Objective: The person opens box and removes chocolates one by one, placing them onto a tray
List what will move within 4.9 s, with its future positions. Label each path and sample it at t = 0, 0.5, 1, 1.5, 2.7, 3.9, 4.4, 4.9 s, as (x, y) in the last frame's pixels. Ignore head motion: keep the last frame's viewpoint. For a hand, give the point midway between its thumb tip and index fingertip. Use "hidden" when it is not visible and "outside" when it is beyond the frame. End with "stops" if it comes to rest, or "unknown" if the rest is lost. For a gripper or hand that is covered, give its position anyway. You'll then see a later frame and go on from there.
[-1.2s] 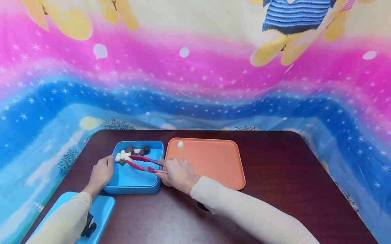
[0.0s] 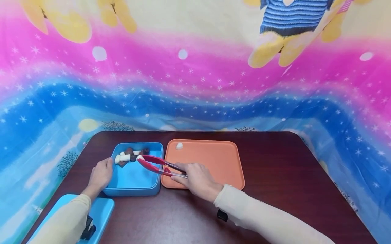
red-tipped metal tongs: (165, 167) (178, 167) (188, 163) (195, 163) (200, 165) (189, 161) (170, 164) (163, 164)
white heart-shaped chocolate: (140, 158) (152, 155) (161, 151) (172, 149) (177, 159) (181, 159) stops
right hand: (173, 173) (186, 170) (195, 168) (202, 166) (207, 171) (194, 166) (179, 173) (170, 172)

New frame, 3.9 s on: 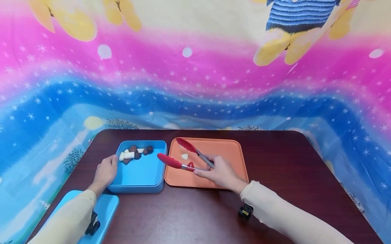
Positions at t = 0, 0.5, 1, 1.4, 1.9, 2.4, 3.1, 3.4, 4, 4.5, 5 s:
red-tipped metal tongs: (192, 160) (174, 162) (167, 162) (161, 158) (158, 156) (159, 156) (162, 154) (162, 155) (167, 157) (178, 156) (197, 159)
dark round chocolate: (150, 149) (150, 149) (150, 149) (150, 149) (150, 149) (150, 149) (148, 152) (146, 150) (147, 150) (155, 147) (174, 149)
right hand: (198, 165) (182, 171) (174, 170) (168, 170) (164, 169) (166, 165) (170, 163) (170, 163) (175, 164) (185, 163) (205, 165)

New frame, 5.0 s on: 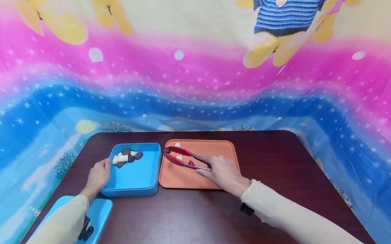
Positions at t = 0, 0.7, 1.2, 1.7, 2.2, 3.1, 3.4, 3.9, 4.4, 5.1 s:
red-tipped metal tongs: (191, 160) (213, 158) (213, 159) (210, 158) (213, 157) (205, 156) (199, 157) (188, 157) (177, 158) (165, 162)
dark round chocolate: (167, 150) (192, 150) stops
right hand: (198, 165) (219, 164) (219, 164) (217, 164) (220, 164) (211, 160) (206, 161) (194, 162) (185, 165) (173, 170)

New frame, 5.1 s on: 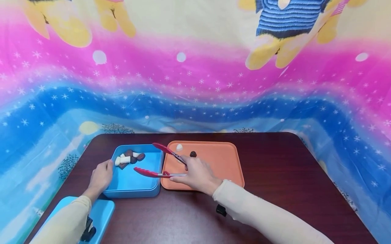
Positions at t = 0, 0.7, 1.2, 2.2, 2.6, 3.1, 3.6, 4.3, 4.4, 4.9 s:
red-tipped metal tongs: (167, 163) (157, 165) (150, 164) (147, 164) (147, 163) (149, 163) (155, 165) (177, 165) (181, 166) (201, 168)
white rectangular chocolate: (125, 160) (125, 160) (125, 160) (125, 160) (124, 158) (125, 157) (128, 157) (147, 156) (152, 156) (171, 157)
right hand: (175, 171) (164, 172) (156, 167) (154, 168) (153, 168) (155, 167) (162, 169) (185, 170) (188, 170) (207, 173)

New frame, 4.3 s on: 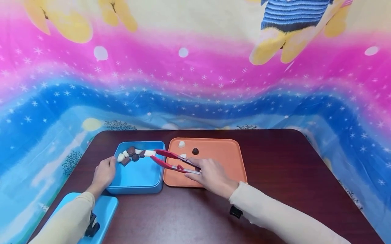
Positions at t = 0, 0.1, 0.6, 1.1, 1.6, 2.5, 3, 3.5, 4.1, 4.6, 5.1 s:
red-tipped metal tongs: (179, 163) (183, 163) (203, 166) (214, 171) (218, 176) (219, 178) (220, 179) (222, 171) (212, 169) (190, 165) (170, 163)
white rectangular chocolate: (150, 153) (154, 153) (173, 154) (185, 158) (189, 164) (191, 167) stops
right hand: (187, 167) (191, 167) (210, 171) (222, 176) (226, 181) (227, 183) (228, 184) (230, 175) (219, 175) (197, 171) (177, 169)

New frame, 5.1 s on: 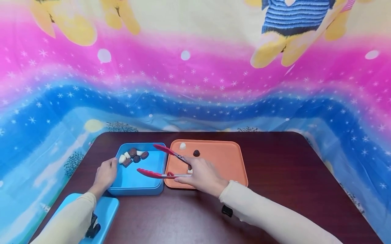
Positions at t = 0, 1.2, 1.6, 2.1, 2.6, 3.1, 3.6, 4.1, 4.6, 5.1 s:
red-tipped metal tongs: (172, 165) (158, 159) (157, 158) (157, 158) (158, 159) (160, 160) (159, 160) (165, 161) (174, 162) (184, 164)
brown oval chocolate: (144, 155) (144, 155) (144, 155) (144, 155) (143, 155) (143, 156) (139, 157) (143, 155) (150, 156) (159, 156)
right hand: (179, 170) (166, 168) (165, 166) (165, 167) (166, 168) (168, 166) (167, 167) (174, 167) (182, 170) (192, 170)

